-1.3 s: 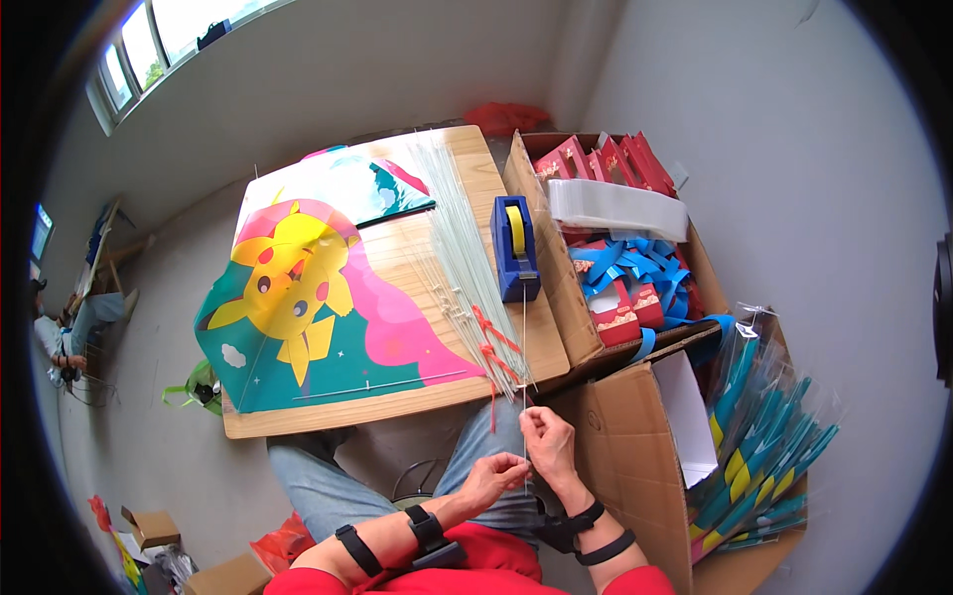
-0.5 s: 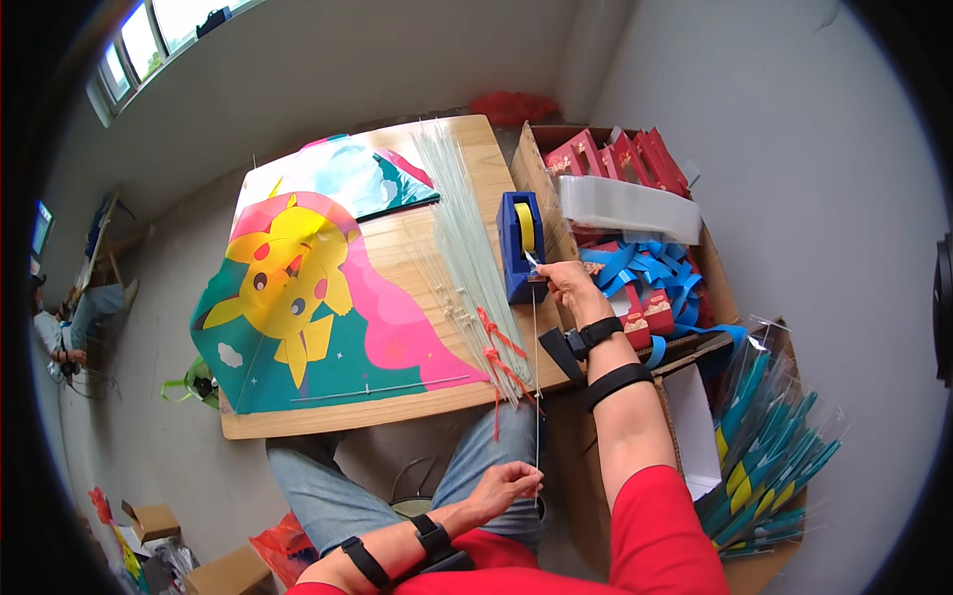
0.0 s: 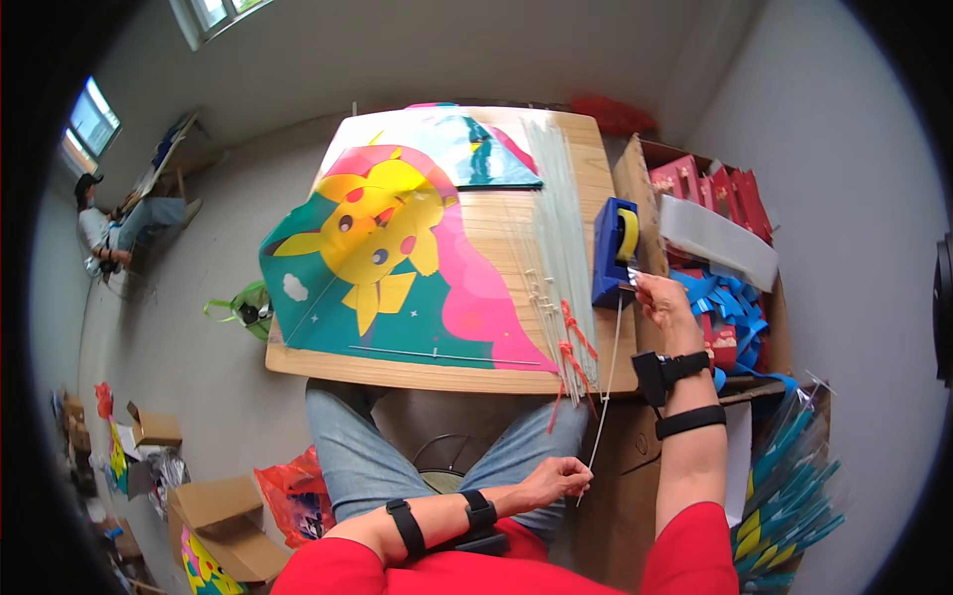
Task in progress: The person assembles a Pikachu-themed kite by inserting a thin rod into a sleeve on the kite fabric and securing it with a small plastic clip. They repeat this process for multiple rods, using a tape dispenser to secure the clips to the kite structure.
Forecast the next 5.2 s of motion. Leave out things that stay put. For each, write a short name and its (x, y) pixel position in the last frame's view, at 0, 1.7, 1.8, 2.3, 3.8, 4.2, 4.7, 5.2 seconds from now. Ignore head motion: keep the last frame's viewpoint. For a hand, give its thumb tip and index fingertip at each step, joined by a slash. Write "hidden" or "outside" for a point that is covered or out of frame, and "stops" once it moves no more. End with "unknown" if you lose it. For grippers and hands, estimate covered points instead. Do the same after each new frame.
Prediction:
thin white rod with plastic clip: (608, 394) (609, 405) (610, 402) (603, 433) hidden hidden hidden hidden
long strip of clear tape: (631, 274) (615, 416) (615, 417) (615, 426) (609, 414) (606, 418) (605, 426) (603, 426)
left hand: (592, 474)/(589, 480) (600, 470)/(598, 474) (603, 470)/(600, 474) (581, 502)/(578, 507) (617, 299)/(614, 303) (615, 297)/(610, 303) stops
right hand: (634, 272)/(636, 278) (599, 510)/(601, 509) (598, 512)/(601, 510) (599, 518)/(602, 514) (595, 523)/(596, 522) (589, 517)/(591, 515) stops

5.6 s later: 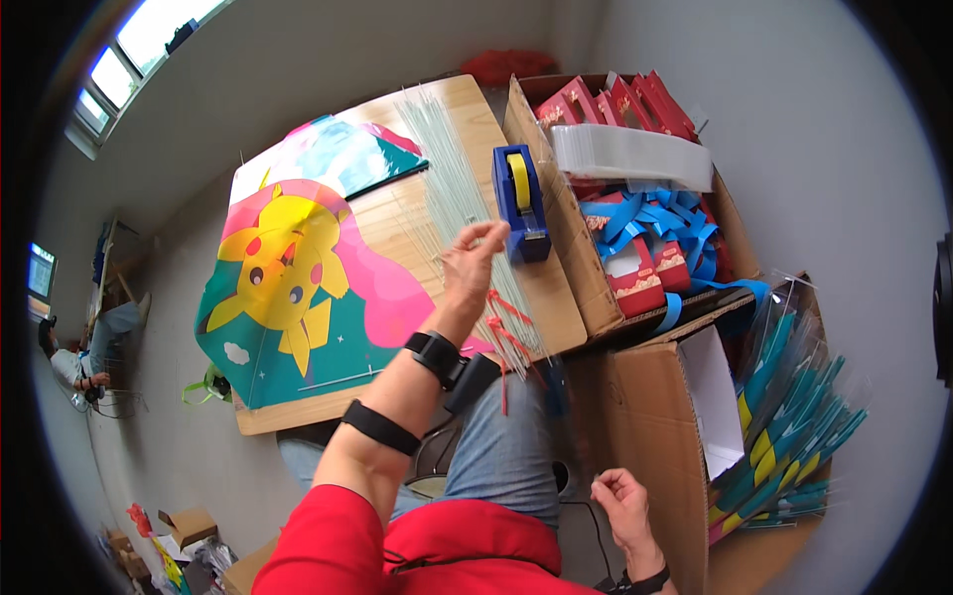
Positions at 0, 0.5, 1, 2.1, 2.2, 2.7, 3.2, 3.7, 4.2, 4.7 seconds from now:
long strip of clear tape: (554, 379) (294, 405) (301, 444) (393, 512) (393, 513) (398, 513) (400, 510) (385, 508) (374, 410) (374, 409)
left hand: (502, 227)/(499, 228) (134, 318)/(127, 305) (194, 395)/(186, 383) (321, 512)/(307, 509) (321, 512)/(308, 508) (340, 508)/(315, 509) (338, 510)/(342, 509) (296, 512)/(298, 512) (265, 432)/(268, 430) (279, 424)/(281, 423)
right hand: (592, 486)/(596, 479) (461, 455)/(467, 447) (445, 469)/(449, 462) (496, 502)/(493, 483) (500, 501)/(497, 483) (491, 507)/(487, 489) (482, 505)/(476, 488) (490, 484)/(494, 482) (497, 371)/(503, 356) (509, 367)/(509, 366)

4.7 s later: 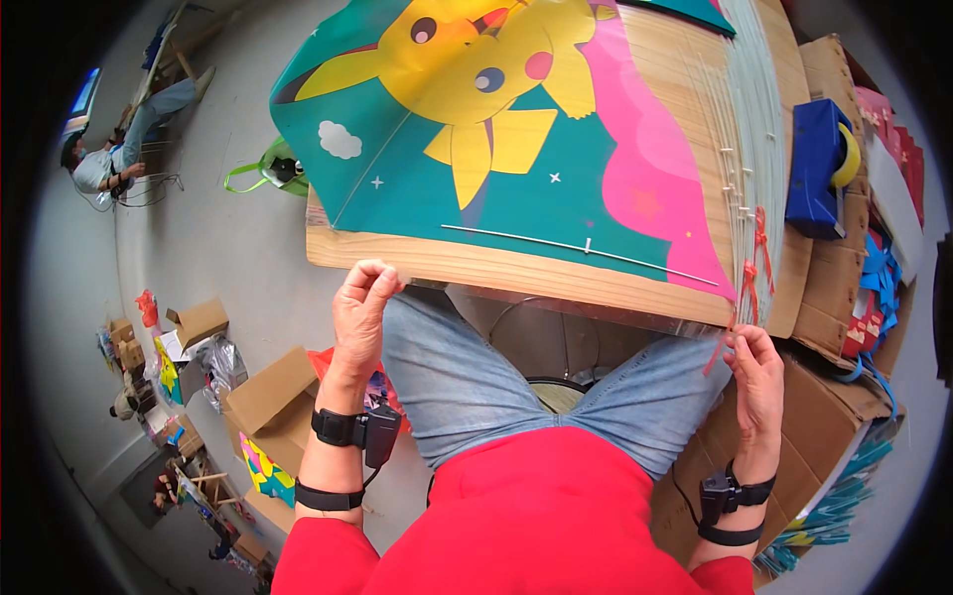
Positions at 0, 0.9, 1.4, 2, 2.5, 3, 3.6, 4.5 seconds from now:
long strip of clear tape: (573, 308) (587, 257) stops
left hand: (389, 272)/(391, 270) (380, 241)/(385, 233) (386, 232)/(392, 220) (400, 222)/(405, 216) (402, 221)/(406, 215) (405, 221)/(407, 218) (406, 222)/(408, 219) (398, 219)/(403, 213)
right hand: (739, 333)/(736, 329) (728, 301)/(735, 295) (726, 287)/(738, 292) stops

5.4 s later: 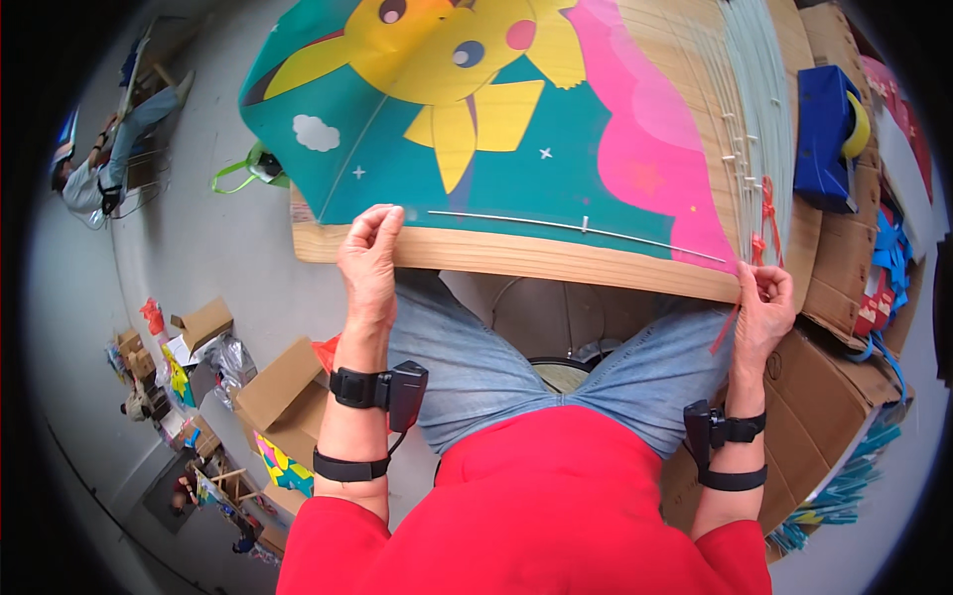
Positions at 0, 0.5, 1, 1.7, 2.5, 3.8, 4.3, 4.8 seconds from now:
right hand: (743, 263)/(755, 272) (742, 263)/(754, 270) (736, 261)/(749, 268) (731, 258)/(743, 265) (727, 258)/(740, 266) (729, 286)/(732, 261) stops

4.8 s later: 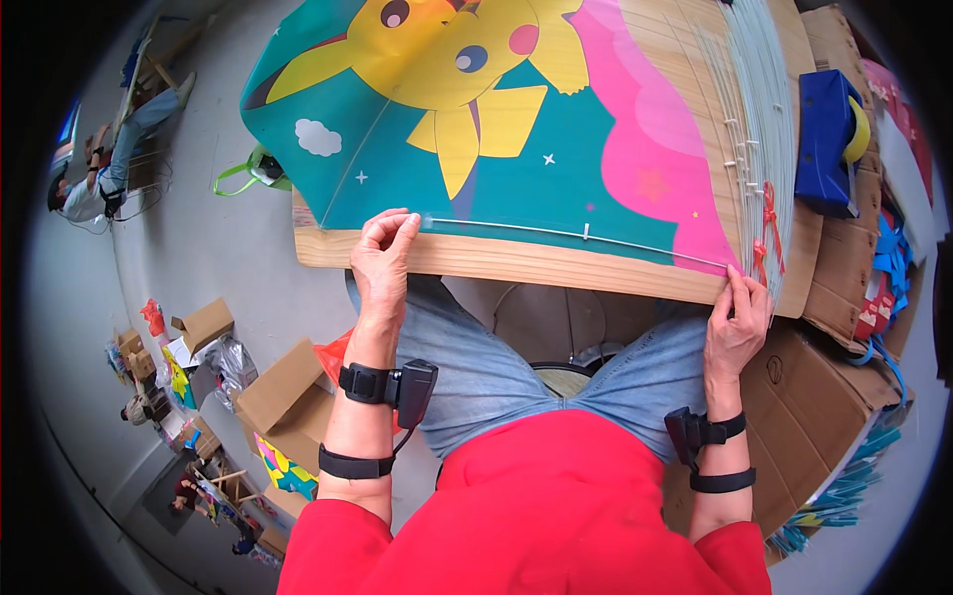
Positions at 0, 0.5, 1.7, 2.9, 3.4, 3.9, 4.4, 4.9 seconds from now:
left hand: (416, 220)/(414, 221) (421, 219)/(416, 220) (425, 217)/(419, 218) (420, 239)/(409, 213) (481, 276)/(458, 217) (475, 278)/(448, 213) (502, 300)/(501, 218) (526, 296)/(525, 220)
right hand: (731, 286)/(733, 267) (731, 287)/(735, 266) (729, 285)/(735, 266) (732, 291)/(741, 266) (527, 297)/(546, 231) (644, 292)/(706, 251) (576, 302)/(625, 232) (556, 298)/(584, 231)

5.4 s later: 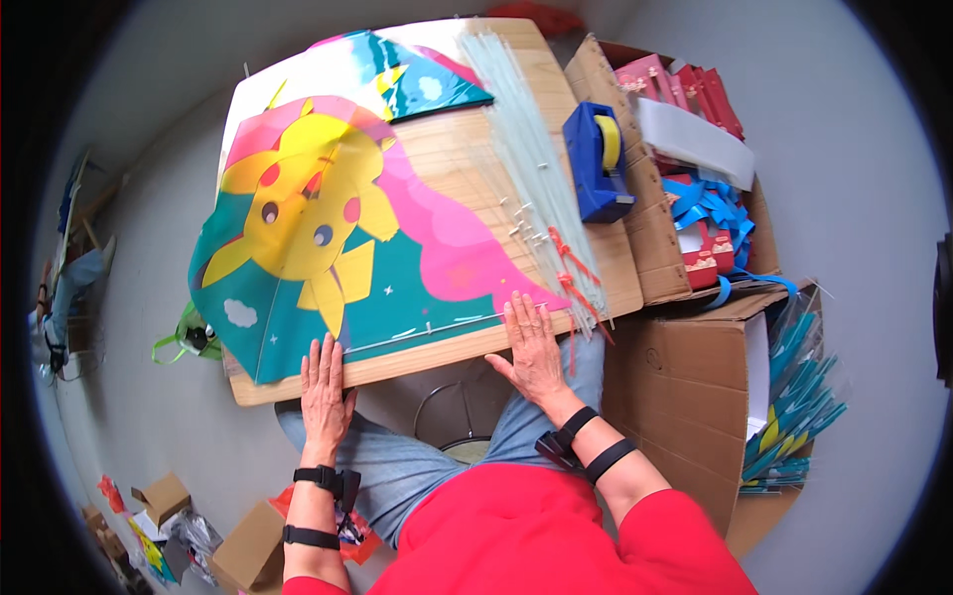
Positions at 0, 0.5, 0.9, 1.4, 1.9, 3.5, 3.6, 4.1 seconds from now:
short piece of clear tape: hidden hidden (614, 196) (616, 208) (629, 218) (471, 322) (453, 323) (443, 326)
left hand: (352, 395)/(338, 344) (399, 405)/(406, 363) (450, 408)/(462, 374) (452, 415)/(463, 381) (449, 416)/(462, 384) (456, 396)/(456, 361) (456, 380)/(447, 344) (442, 372)/(437, 347)
right hand: (487, 360)/(511, 303) (639, 197)/(641, 198) (616, 184)/(615, 190) (617, 211)/(616, 213) (632, 213)/(614, 229) (483, 313)/(483, 318) (460, 319)/(462, 324) (450, 319)/(452, 328)

